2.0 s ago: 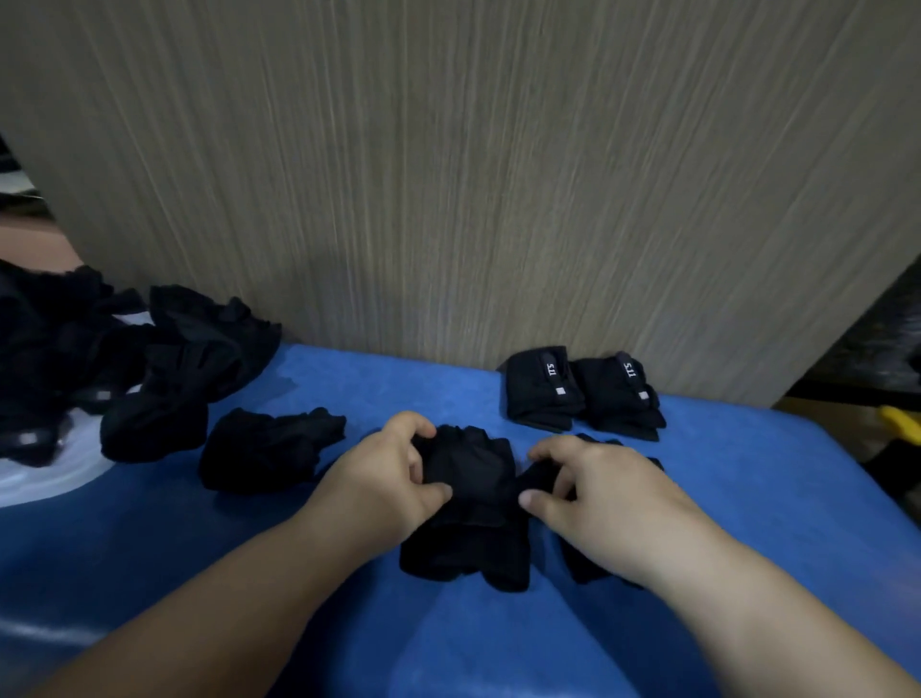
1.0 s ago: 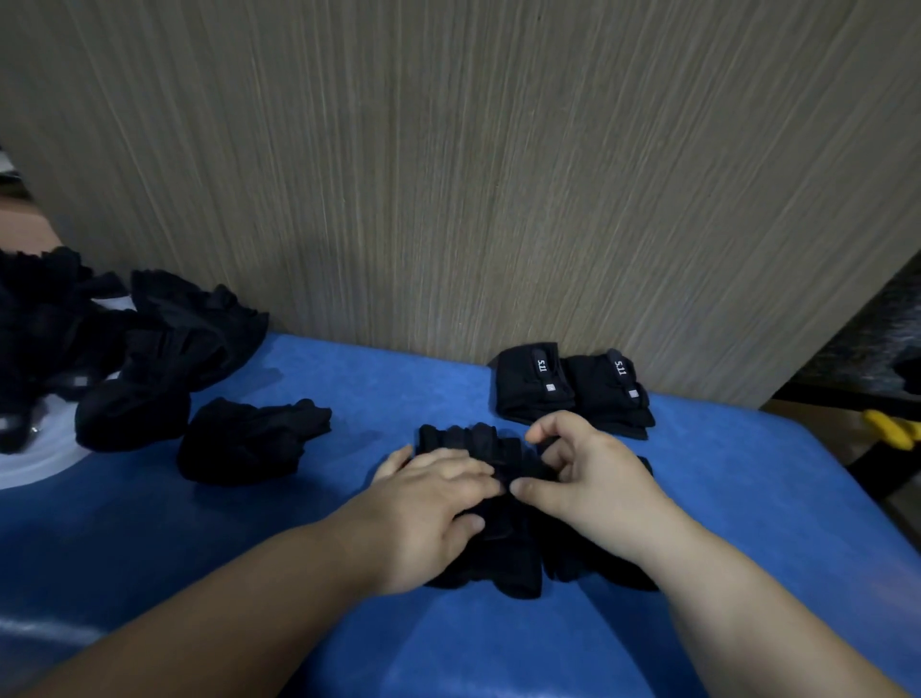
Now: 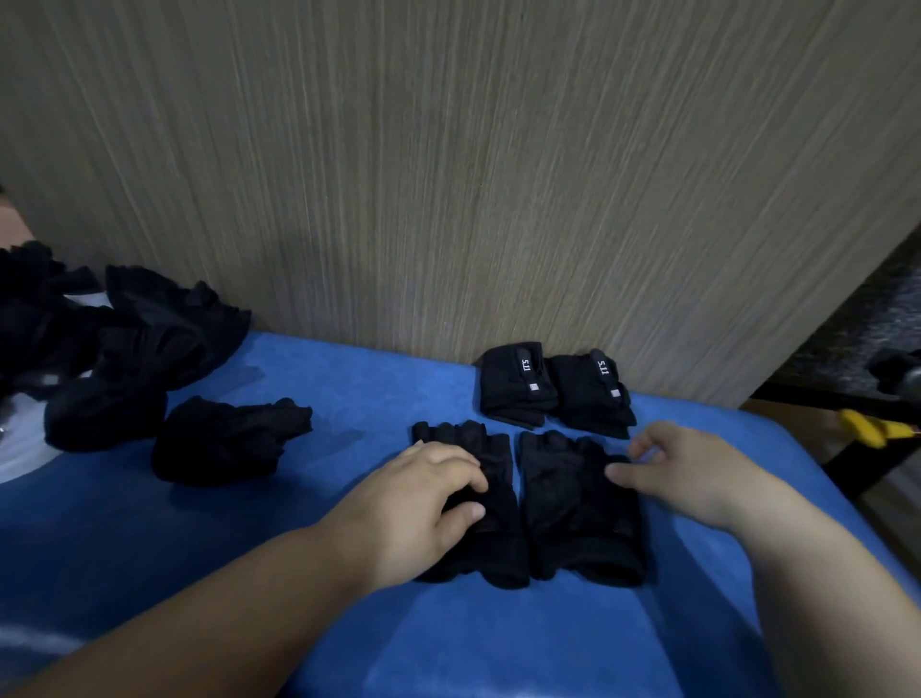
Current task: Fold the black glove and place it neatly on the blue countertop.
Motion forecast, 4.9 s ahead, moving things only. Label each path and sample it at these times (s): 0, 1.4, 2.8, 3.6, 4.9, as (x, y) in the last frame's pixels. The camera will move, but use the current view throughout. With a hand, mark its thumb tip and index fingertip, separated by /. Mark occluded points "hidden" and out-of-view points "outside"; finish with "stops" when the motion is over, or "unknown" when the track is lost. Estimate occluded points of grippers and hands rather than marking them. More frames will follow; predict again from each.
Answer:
black fingerless glove: (489, 511) (481, 510) (420, 540) (454, 564) (459, 531)
black fingerless glove: (581, 507) (603, 479) (474, 486) (458, 483) (459, 467)
left hand: (488, 496)/(498, 470) (498, 476)/(482, 480) (407, 437)/(392, 469) (420, 441)/(400, 402) (414, 529)/(449, 489)
right hand: (599, 475)/(626, 464) (487, 502)/(480, 435) (505, 464)/(496, 443) (490, 494)/(510, 454) (504, 536)/(487, 504)

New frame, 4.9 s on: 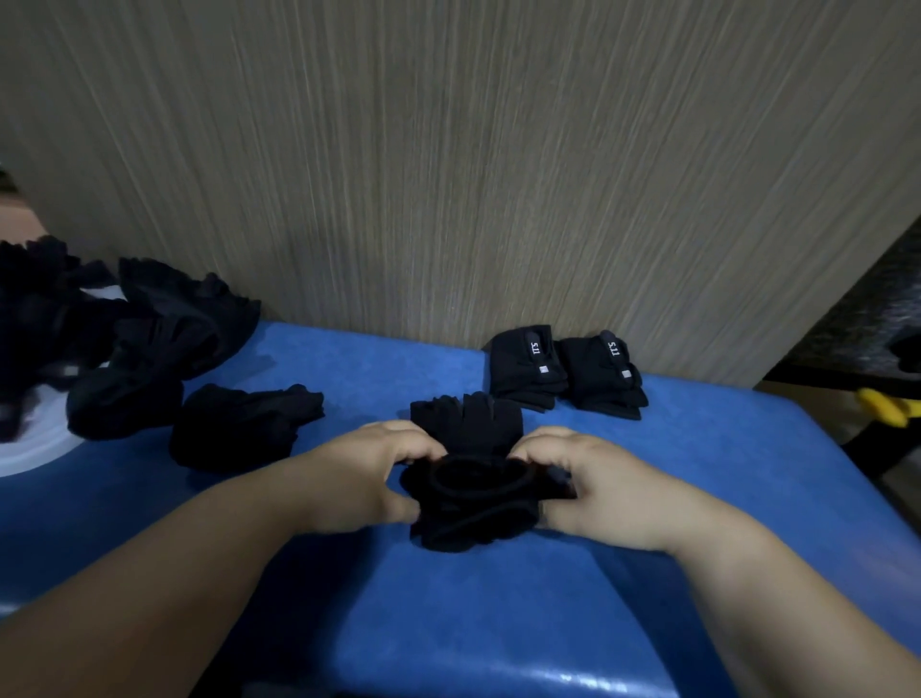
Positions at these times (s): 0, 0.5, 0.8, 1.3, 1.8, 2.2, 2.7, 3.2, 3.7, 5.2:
black fingerless glove: (472, 511) (486, 438) (484, 451) (477, 462) (468, 489) (463, 445) (468, 401) (461, 341) (458, 350) (454, 352)
black fingerless glove: (240, 426) (240, 426) (240, 426) (240, 426) (240, 426) (240, 426) (240, 426) (240, 426) (240, 426) (299, 406)
left hand: (427, 510)/(461, 470) (453, 432)/(437, 455) (455, 419)/(418, 458) (431, 426)/(402, 464) (442, 429)/(395, 443) (459, 421)/(412, 376) (468, 398)/(455, 377) (440, 338)/(432, 329) (446, 342)/(424, 317) (269, 365)/(289, 344)
right hand: (516, 515)/(499, 485) (527, 444)/(506, 430) (499, 439)/(499, 418) (490, 444)/(503, 422) (477, 484)/(483, 443) (467, 446)/(485, 424) (491, 404)/(499, 379) (477, 341)/(491, 320) (470, 338)/(492, 288) (338, 409)/(343, 383)

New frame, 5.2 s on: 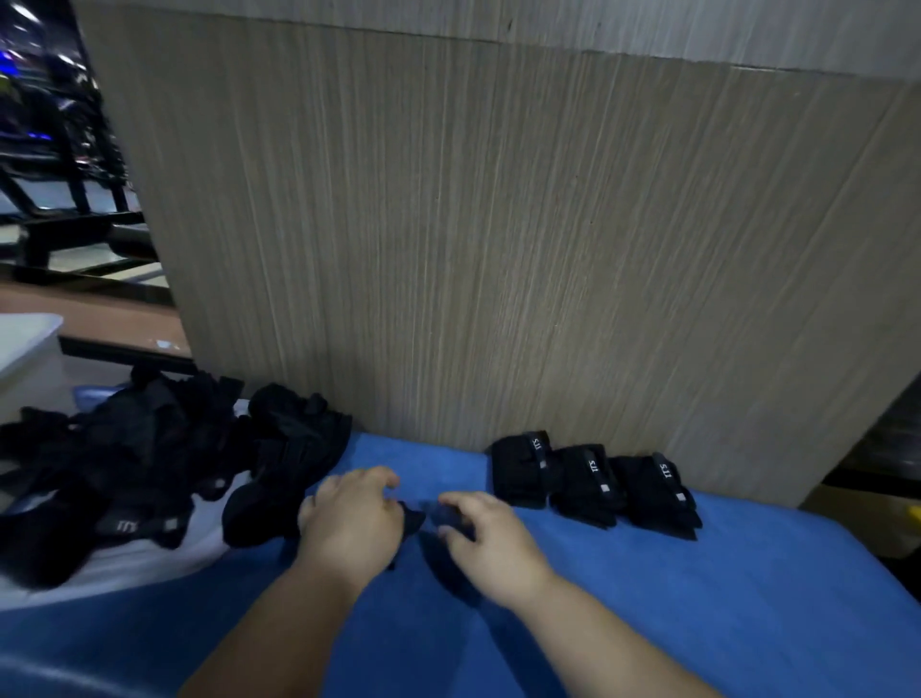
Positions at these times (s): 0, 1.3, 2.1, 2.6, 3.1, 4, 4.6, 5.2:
black fingerless glove: (403, 521) (595, 608) (555, 581) (571, 587) (571, 585) (546, 592) (550, 617) (574, 619)
left hand: (387, 487)/(398, 466) (561, 619)/(581, 588) (536, 576)/(538, 568) (563, 594)/(556, 596) (567, 591)/(530, 603) (536, 567)/(510, 532) (539, 576)/(523, 503) (559, 588)/(566, 554)
right hand: (438, 526)/(435, 499) (601, 578)/(593, 549) (583, 637)/(579, 598) (590, 608)/(614, 610) (602, 604)/(625, 605) (599, 618)/(581, 597) (587, 581)/(607, 565) (601, 586)/(617, 561)

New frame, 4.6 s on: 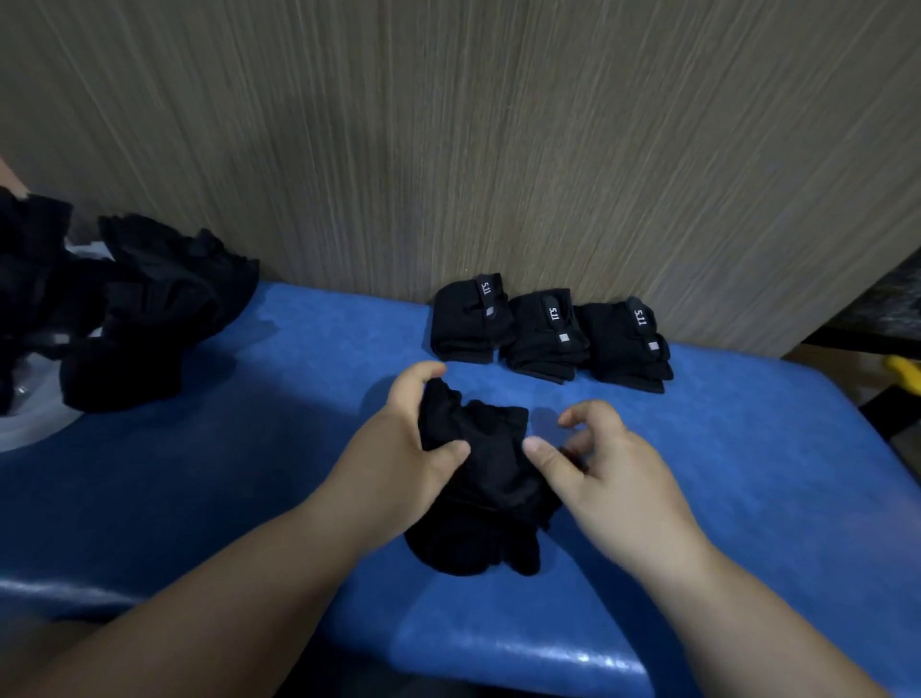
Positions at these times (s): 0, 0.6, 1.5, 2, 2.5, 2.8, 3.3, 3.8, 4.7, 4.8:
black fingerless glove: (482, 478) (508, 479) (520, 487) (520, 489) (517, 489) (511, 497) (509, 488) (500, 480) (498, 472) (496, 471)
left hand: (469, 436)/(454, 354) (489, 449)/(502, 412) (516, 529)/(553, 478) (526, 527)/(538, 447) (524, 516)/(541, 453) (521, 482)/(519, 430) (520, 485)/(517, 474) (505, 475)/(504, 468) (491, 464)/(490, 398) (490, 464)/(489, 399)
right hand: (525, 440)/(553, 422) (544, 445)/(565, 418) (550, 434)/(565, 434) (553, 434)/(578, 442) (546, 479)/(563, 436) (552, 486)/(543, 429) (528, 485)/(553, 438) (511, 480)/(511, 449) (521, 492)/(511, 405) (519, 494)/(518, 403)

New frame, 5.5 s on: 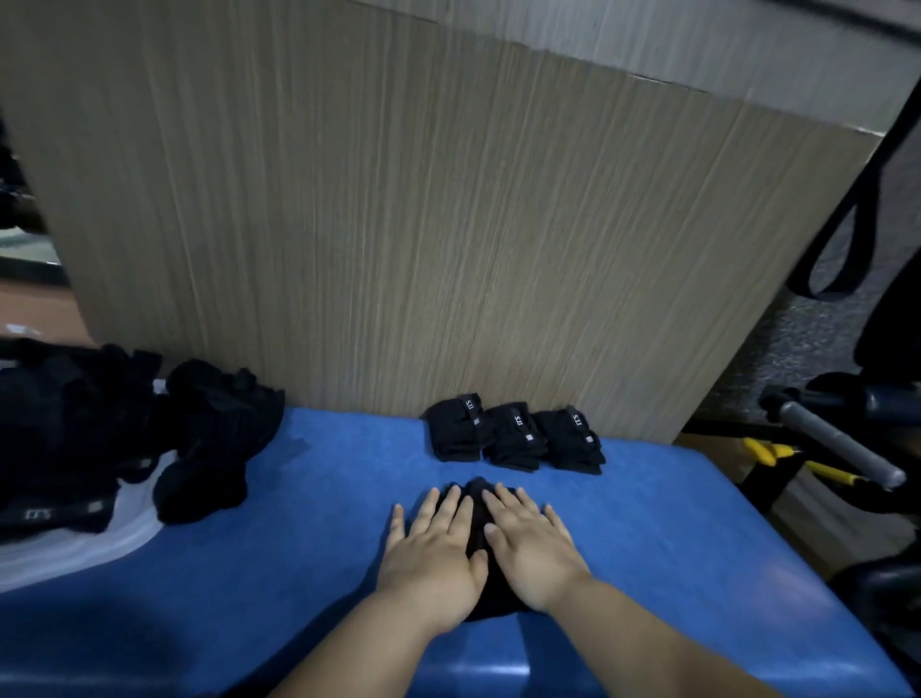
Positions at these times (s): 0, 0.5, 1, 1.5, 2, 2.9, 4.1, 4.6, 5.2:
black fingerless glove: (482, 544) (516, 540) (579, 528) (591, 521) stops
black fingerless glove: (200, 484) (200, 484) (200, 484) (200, 484) (199, 477) (407, 516) (467, 509) (464, 508) (483, 504)
left hand: (480, 538)/(466, 484) (509, 537)/(499, 489) (577, 528)/(559, 485) (400, 482)/(381, 451) (185, 510)/(161, 470) (402, 531)/(393, 486) (465, 524)/(457, 515) (450, 504)/(434, 506) (485, 518)/(461, 487)
right hand: (490, 518)/(484, 483) (521, 518)/(522, 481) (583, 510)/(582, 475) (443, 458)/(432, 449) (218, 453)/(252, 443) (427, 509)/(420, 491) (487, 534)/(479, 515) (472, 530)/(474, 508) (494, 496)/(513, 500)

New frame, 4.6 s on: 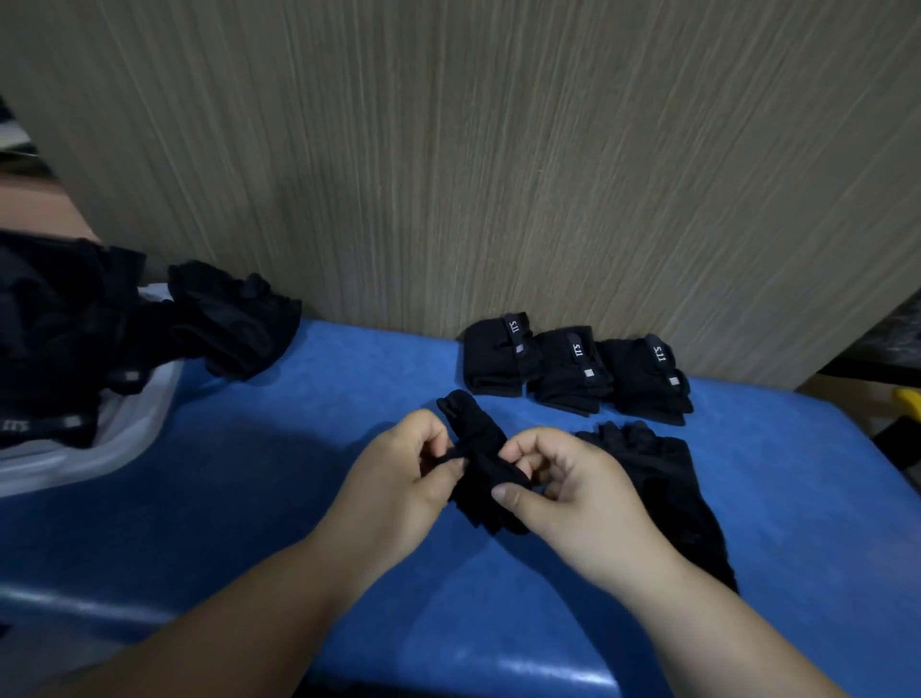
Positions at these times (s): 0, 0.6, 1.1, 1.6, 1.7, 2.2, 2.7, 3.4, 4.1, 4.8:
black fingerless glove: (482, 465) (507, 464) (487, 471) (501, 469) (499, 459) (493, 461) (482, 446) (463, 464) (487, 471) (499, 489)
left hand: (464, 458)/(442, 459) (505, 487)/(481, 438) (469, 484)/(504, 447) (474, 473)/(489, 441) (480, 468)/(462, 458) (487, 442)/(441, 457) (454, 464)/(441, 441) (475, 438)/(483, 437) (461, 449)/(493, 428) (479, 478)/(466, 393)
right hand: (492, 492)/(495, 468) (527, 451)/(551, 463) (486, 483)/(497, 445) (500, 480)/(510, 473) (509, 477)/(529, 472) (507, 495)/(505, 469) (495, 470)/(529, 431) (492, 522)/(475, 402) (519, 442)/(530, 422) (531, 456)/(573, 393)

